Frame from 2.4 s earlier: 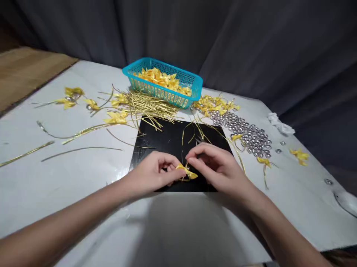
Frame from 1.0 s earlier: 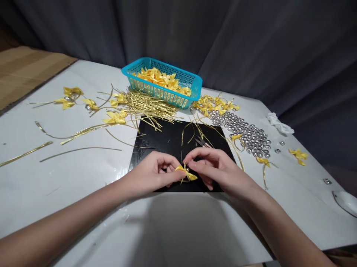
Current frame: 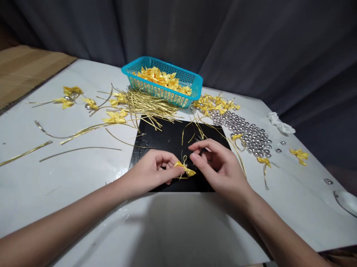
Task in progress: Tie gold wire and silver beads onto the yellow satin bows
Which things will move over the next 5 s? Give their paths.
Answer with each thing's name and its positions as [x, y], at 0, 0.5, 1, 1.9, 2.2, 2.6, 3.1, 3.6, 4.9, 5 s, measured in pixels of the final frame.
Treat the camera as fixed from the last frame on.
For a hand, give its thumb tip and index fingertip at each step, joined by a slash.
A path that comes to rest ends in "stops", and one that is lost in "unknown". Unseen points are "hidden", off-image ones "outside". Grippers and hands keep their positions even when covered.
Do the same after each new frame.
yellow satin bow with silver bead: [185, 169] [184, 167] [180, 161] [181, 165] [183, 165] [184, 166] [182, 165] [182, 164] [180, 157] [181, 158]
thin gold wire: [185, 162] [184, 168] [182, 169] [184, 173] [184, 173] [185, 163] [188, 162] [190, 161] [184, 171] [179, 168]
left hand: [188, 169]/[178, 177] [190, 168]/[180, 175] [186, 163]/[179, 170] [188, 166]/[182, 175] [187, 166]/[182, 173] [187, 167]/[180, 174] [187, 166]/[180, 172] [185, 164]/[179, 171] [183, 159]/[177, 167] [184, 160]/[179, 169]
right hand: [190, 154]/[189, 152] [193, 158]/[191, 162] [196, 168]/[184, 169] [182, 159]/[182, 162] [183, 159]/[183, 163] [187, 152]/[185, 157] [199, 148]/[197, 153] [210, 143]/[207, 149] [195, 152]/[195, 162] [179, 163]/[186, 175]

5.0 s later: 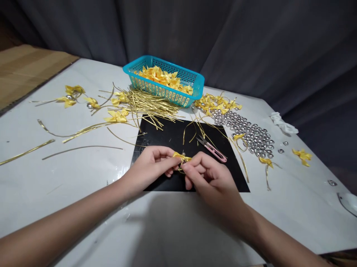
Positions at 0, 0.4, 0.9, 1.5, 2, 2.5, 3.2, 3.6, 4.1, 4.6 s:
yellow satin bow with silver bead: [182, 157] [182, 155] [182, 157] [177, 151] [177, 151] [178, 154] [183, 175] [185, 180] [182, 165] [183, 164]
thin gold wire: [181, 168] [190, 163] [181, 164] [179, 161] [180, 159] [179, 167] [178, 171] [185, 184] [184, 172] [187, 167]
left hand: [185, 159]/[180, 168] [184, 156]/[181, 165] [186, 159]/[182, 171] [180, 153]/[176, 160] [181, 153]/[174, 160] [183, 157]/[175, 165] [187, 175]/[173, 181] [189, 180]/[177, 187] [188, 167]/[180, 175] [188, 164]/[179, 170]
right hand: [180, 162]/[188, 175] [202, 150]/[197, 151] [181, 163]/[193, 168] [180, 161]/[182, 162] [181, 160]/[179, 161] [180, 164]/[180, 163] [185, 170]/[181, 166] [183, 161]/[190, 159] [186, 167]/[190, 172] [194, 160]/[196, 156]

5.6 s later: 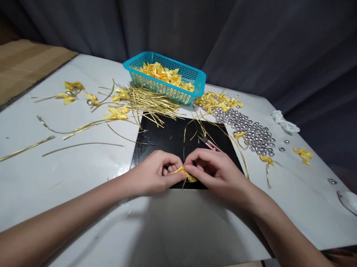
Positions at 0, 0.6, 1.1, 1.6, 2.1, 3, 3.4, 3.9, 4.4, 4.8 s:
yellow satin bow with silver bead: [186, 174] [184, 163] [184, 154] [180, 149] [182, 151] [184, 151] [184, 153] [184, 152] [183, 153] [185, 164]
thin gold wire: [184, 179] [183, 171] [186, 167] [183, 160] [182, 160] [182, 161] [183, 161] [184, 158] [185, 160] [186, 163]
left hand: [191, 178]/[174, 179] [191, 165]/[182, 172] [189, 157]/[184, 164] [186, 151]/[180, 158] [186, 153]/[180, 161] [188, 155]/[183, 162] [187, 155]/[183, 161] [187, 155]/[182, 162] [186, 155]/[178, 162] [190, 166]/[180, 172]
right hand: [184, 166]/[187, 172] [190, 161]/[191, 166] [194, 166]/[187, 168] [192, 161]/[189, 164] [177, 165]/[176, 176] [181, 161]/[180, 172] [182, 162]/[179, 173] [181, 162]/[179, 170] [190, 156]/[187, 159] [191, 156]/[189, 159]

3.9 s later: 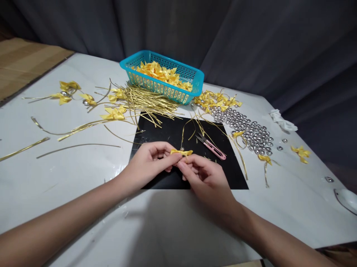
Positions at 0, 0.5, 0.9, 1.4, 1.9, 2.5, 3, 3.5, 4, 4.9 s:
yellow satin bow with silver bead: [182, 153] [181, 154] [183, 165] [183, 171] [185, 176] [184, 178] [185, 181] [184, 165] [186, 178] [185, 174]
thin gold wire: [182, 159] [183, 160] [184, 164] [184, 173] [184, 179] [183, 178] [184, 180] [186, 163] [192, 177] [185, 179]
left hand: [184, 156]/[179, 163] [183, 155]/[176, 162] [188, 167]/[178, 173] [187, 173]/[180, 177] [186, 181]/[177, 181] [185, 184]/[176, 184] [186, 185]/[177, 187] [185, 166]/[178, 172] [188, 181]/[178, 185] [185, 178]/[178, 180]
right hand: [179, 163]/[177, 170] [187, 156]/[185, 160] [189, 157]/[187, 160] [192, 164]/[186, 170] [186, 164]/[184, 169] [185, 165]/[183, 170] [183, 162]/[184, 172] [189, 154]/[190, 162] [190, 157]/[189, 163] [190, 167]/[182, 166]

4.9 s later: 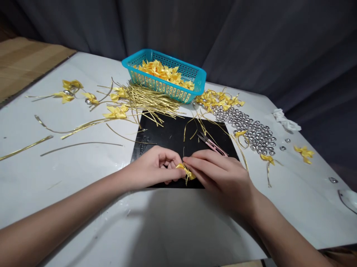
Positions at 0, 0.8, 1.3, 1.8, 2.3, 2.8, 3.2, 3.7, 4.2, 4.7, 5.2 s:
yellow satin bow with silver bead: [186, 172] [187, 174] [187, 178] [186, 178] [187, 180] [187, 177] [186, 179] [187, 173] [183, 161] [183, 162] [185, 167]
thin gold wire: [187, 177] [187, 179] [186, 179] [186, 183] [186, 182] [186, 182] [186, 177] [186, 175] [184, 168] [184, 167] [185, 172]
left hand: [187, 177]/[179, 178] [188, 180]/[180, 180] [190, 184]/[176, 184] [188, 184]/[176, 182] [188, 184]/[176, 188] [188, 182]/[176, 183] [188, 185]/[178, 187] [188, 178]/[180, 180] [187, 164]/[180, 171] [187, 164]/[180, 169] [188, 170]/[180, 174]
right hand: [191, 166]/[184, 165] [191, 166]/[181, 165] [184, 163]/[184, 171] [188, 167]/[183, 172] [182, 165]/[186, 173] [189, 166]/[185, 171] [184, 165]/[188, 174] [185, 159]/[190, 167] [191, 167]/[185, 171] [193, 159]/[191, 161] [184, 156]/[186, 162]

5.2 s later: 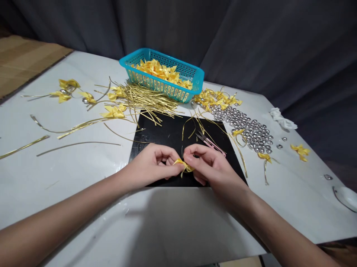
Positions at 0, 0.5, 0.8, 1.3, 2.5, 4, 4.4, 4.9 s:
thin gold wire: [183, 171] [186, 164] [186, 163] [187, 159] [192, 153] [194, 167] [199, 162] [200, 162]
right hand: [183, 155]/[184, 160] [186, 151]/[188, 156] [193, 145]/[194, 151] [197, 141]/[197, 149] [203, 140]/[207, 143] [206, 152]/[219, 159] [215, 141]/[220, 149] [217, 139]/[222, 147]

